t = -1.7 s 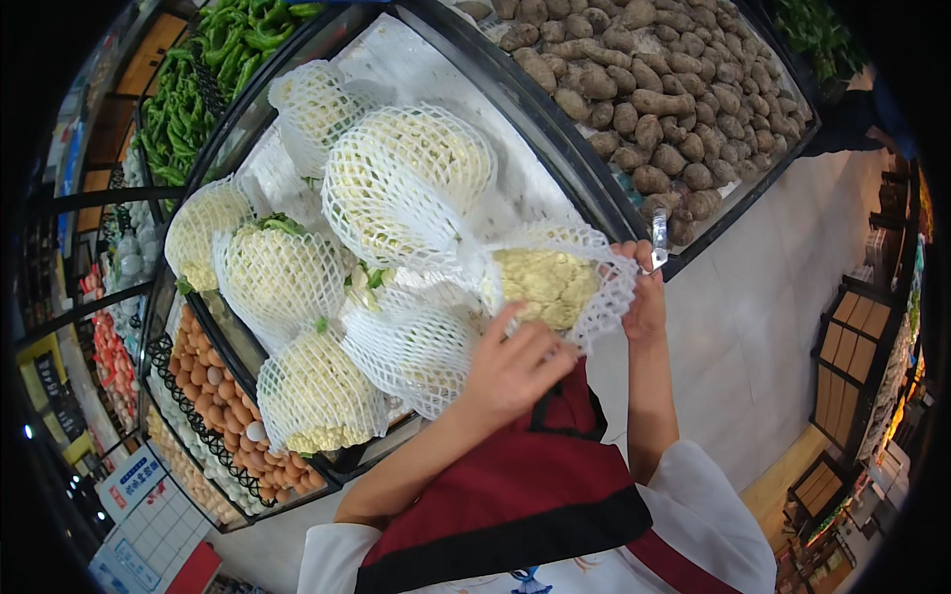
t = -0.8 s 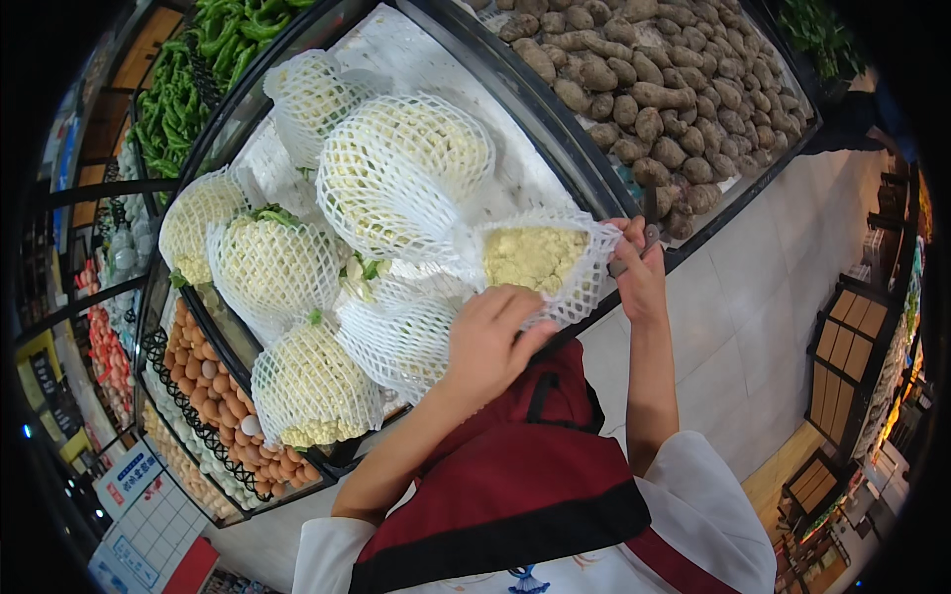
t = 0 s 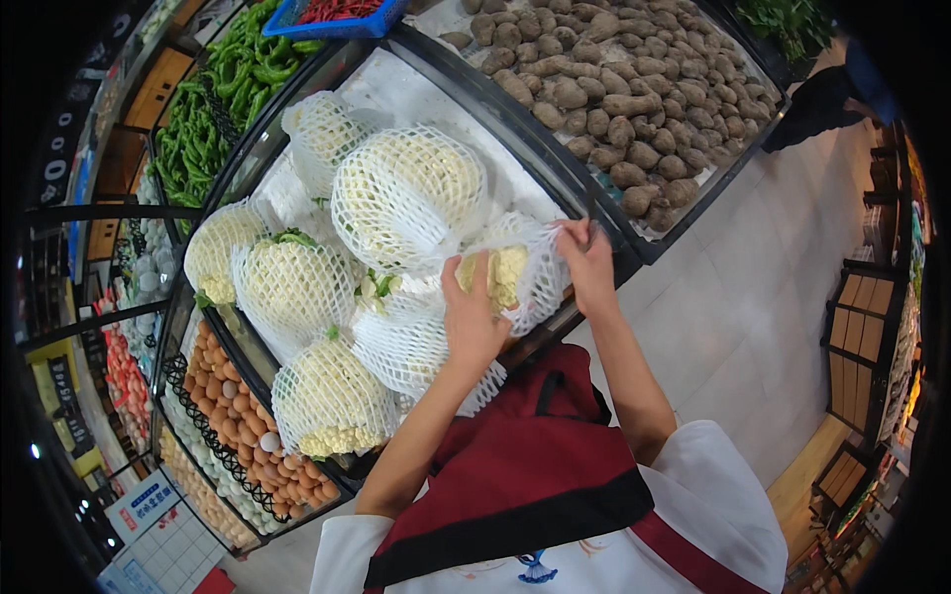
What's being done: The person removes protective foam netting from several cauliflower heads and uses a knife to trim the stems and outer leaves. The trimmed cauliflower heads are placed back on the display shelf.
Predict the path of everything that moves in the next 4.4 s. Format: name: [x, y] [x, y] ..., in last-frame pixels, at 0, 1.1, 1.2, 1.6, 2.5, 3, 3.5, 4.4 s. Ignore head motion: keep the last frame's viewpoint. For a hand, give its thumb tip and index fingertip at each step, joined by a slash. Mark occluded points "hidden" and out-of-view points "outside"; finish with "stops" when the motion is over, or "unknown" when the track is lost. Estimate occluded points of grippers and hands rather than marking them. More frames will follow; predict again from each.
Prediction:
cauliflower head: [505, 276] [453, 286] [446, 285] [399, 276] [365, 299] [361, 325] [349, 352] [318, 376]
white foam net sleeve: [523, 267] [480, 256] [474, 251] [405, 267] [376, 250] [356, 299] [378, 276] [280, 223]
small dark knife: [585, 232] [541, 103] [547, 99] [518, 232] hidden hidden [361, 164] [305, 178]
left hand: [512, 323]/[484, 260] [410, 320]/[394, 270] [403, 316]/[383, 270] [376, 329]/[378, 320] [353, 336]/[360, 319] [338, 355]/[325, 337] [336, 386]/[328, 366] [314, 411]/[297, 390]
right hand: [558, 236]/[569, 241] [517, 139]/[548, 147] [521, 128]/[549, 141] [460, 304]/[503, 259] [425, 156]/[451, 144] [315, 295]/[321, 256] [376, 194]/[386, 179] [299, 230]/[333, 194]

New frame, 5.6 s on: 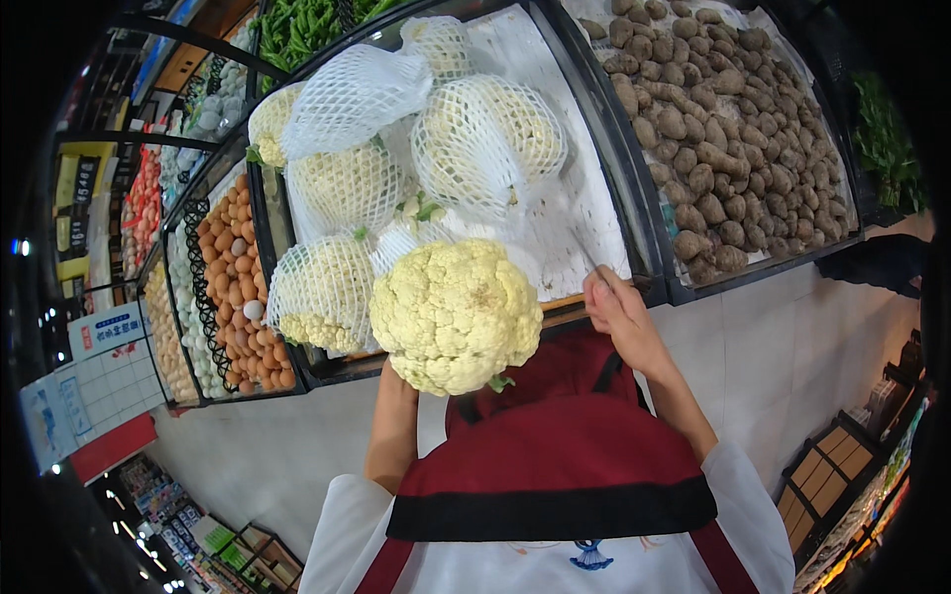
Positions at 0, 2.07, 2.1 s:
cauliflower head: [455, 315] [437, 353] [436, 353]
small dark knife: [590, 260] [517, 315] [517, 315]
left hand: [412, 284]/[435, 267] [419, 368]/[416, 354] [420, 368]/[416, 354]
right hand: [587, 289]/[585, 304] [554, 334]/[547, 315] [553, 331]/[547, 314]

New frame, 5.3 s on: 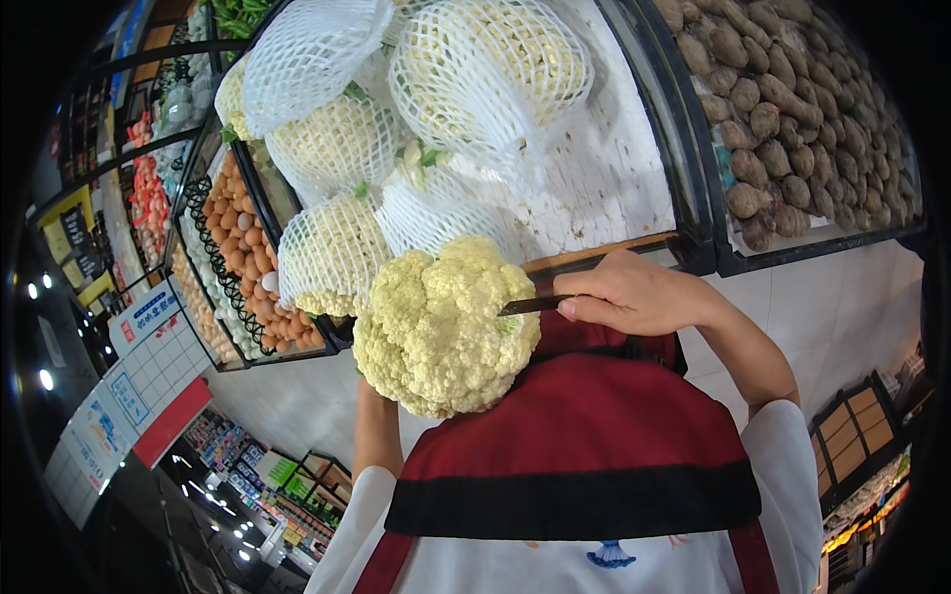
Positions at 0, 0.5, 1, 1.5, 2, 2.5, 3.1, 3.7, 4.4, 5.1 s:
cauliflower head: hidden hidden hidden [469, 323] [447, 306] hidden hidden hidden hidden hidden
small dark knife: [538, 304] [545, 316] [555, 319] [562, 321] [554, 266] [528, 215] [589, 203] [498, 319] [472, 313] [499, 302]
right hand: [568, 314]/[575, 309] [584, 306]/[581, 299] [585, 313]/[590, 301] [585, 322]/[590, 310] [591, 269]/[590, 261] [502, 280]/[531, 257] [570, 215]/[568, 204] [537, 334]/[541, 319] [522, 325]/[525, 323] [527, 320]/[533, 310]

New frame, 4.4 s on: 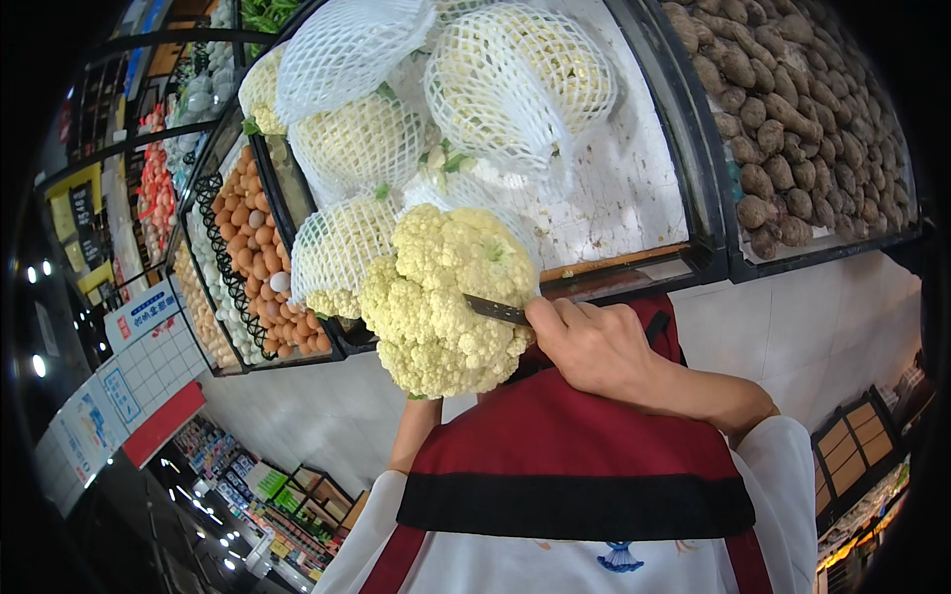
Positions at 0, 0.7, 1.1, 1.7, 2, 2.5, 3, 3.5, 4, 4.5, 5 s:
cauliflower head: hidden hidden hidden hidden hidden hidden [445, 286] [470, 284] [485, 293] [470, 327] [473, 335]
small dark knife: [502, 310] [528, 300] [518, 288] [518, 282] [537, 265] [581, 197] [580, 204] [598, 187] [565, 168] [530, 276] [522, 282]
right hand: [551, 324]/[555, 321] [556, 319]/[562, 309] [569, 292]/[562, 273] [563, 291]/[559, 277] [573, 286]/[570, 273] [592, 217]/[602, 227] [554, 256]/[572, 247] [565, 237]/[602, 237] [541, 225]/[550, 218] [563, 273]/[548, 251] [561, 274]/[548, 255]

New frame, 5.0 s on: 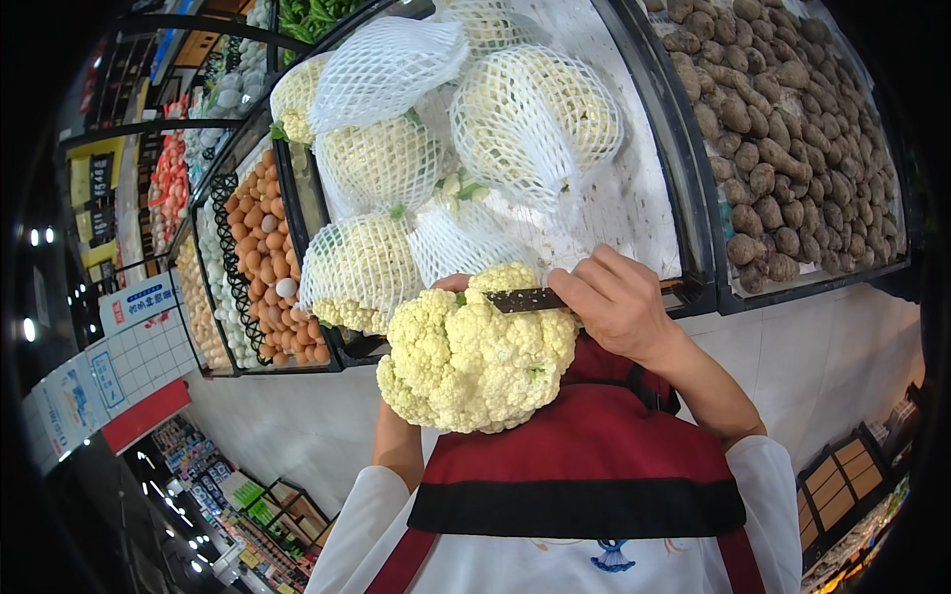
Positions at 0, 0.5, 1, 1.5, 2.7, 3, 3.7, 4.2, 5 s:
cauliflower head: [477, 350] [477, 352] [478, 325] [506, 281] [509, 290] [505, 297] [469, 289] [447, 292] [408, 278]
small dark knife: [529, 300] [532, 294] [590, 242] [576, 226] [534, 275] [523, 288] [457, 304] [440, 265] [413, 201]
left hand: [436, 305]/[465, 285] [438, 305]/[469, 279] [454, 306]/[454, 271] [486, 308]/[463, 233] [515, 340]/[494, 265] [510, 344]/[494, 273] [482, 355]/[463, 291] [460, 350]/[431, 289] [433, 291]/[373, 271]
right hand: [564, 295]/[554, 277] [570, 293]/[557, 273] [594, 257]/[604, 259] [556, 297]/[553, 246] [549, 320]/[548, 261] [527, 323]/[521, 282] [484, 339]/[483, 300] [453, 337]/[455, 295] [416, 228]/[437, 192]

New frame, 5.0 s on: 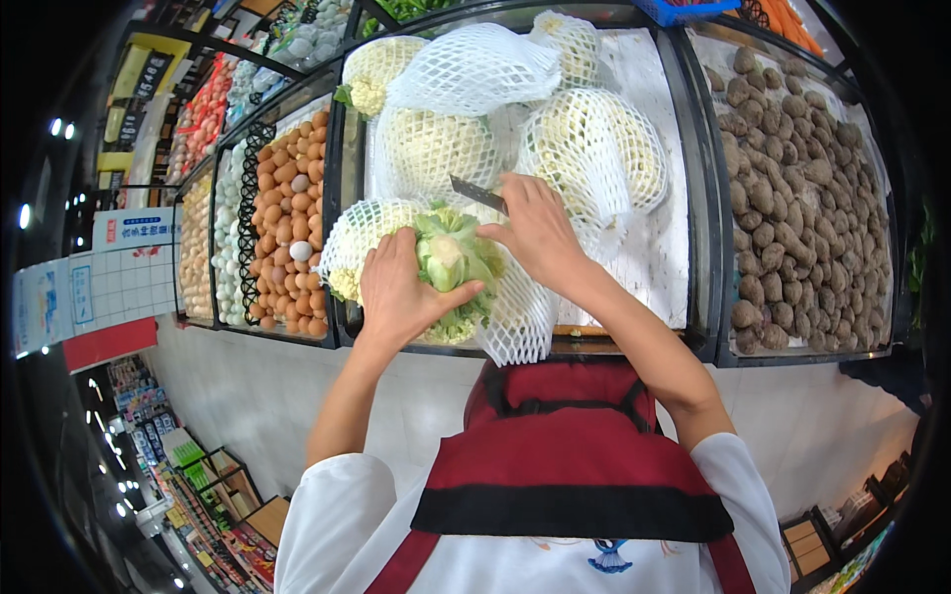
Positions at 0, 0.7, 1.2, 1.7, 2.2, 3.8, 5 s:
cauliflower head: [450, 267] [460, 272] [451, 268] [445, 292] [453, 297] [432, 290] [398, 288]
small dark knife: [481, 196] [450, 222] [456, 235] [463, 250] [448, 261] [475, 278] hidden
left hand: [472, 286]/[417, 252] [476, 292]/[435, 246] [451, 297]/[431, 259] [447, 294]/[412, 264] [455, 298]/[422, 277] [436, 316]/[412, 281] [385, 306]/[358, 281]
right hand: [476, 221]/[506, 194] [479, 261]/[486, 226] [495, 248]/[497, 229] [482, 262]/[488, 245] [491, 271]/[492, 265] [515, 291]/[511, 282] [562, 266]/[574, 278]

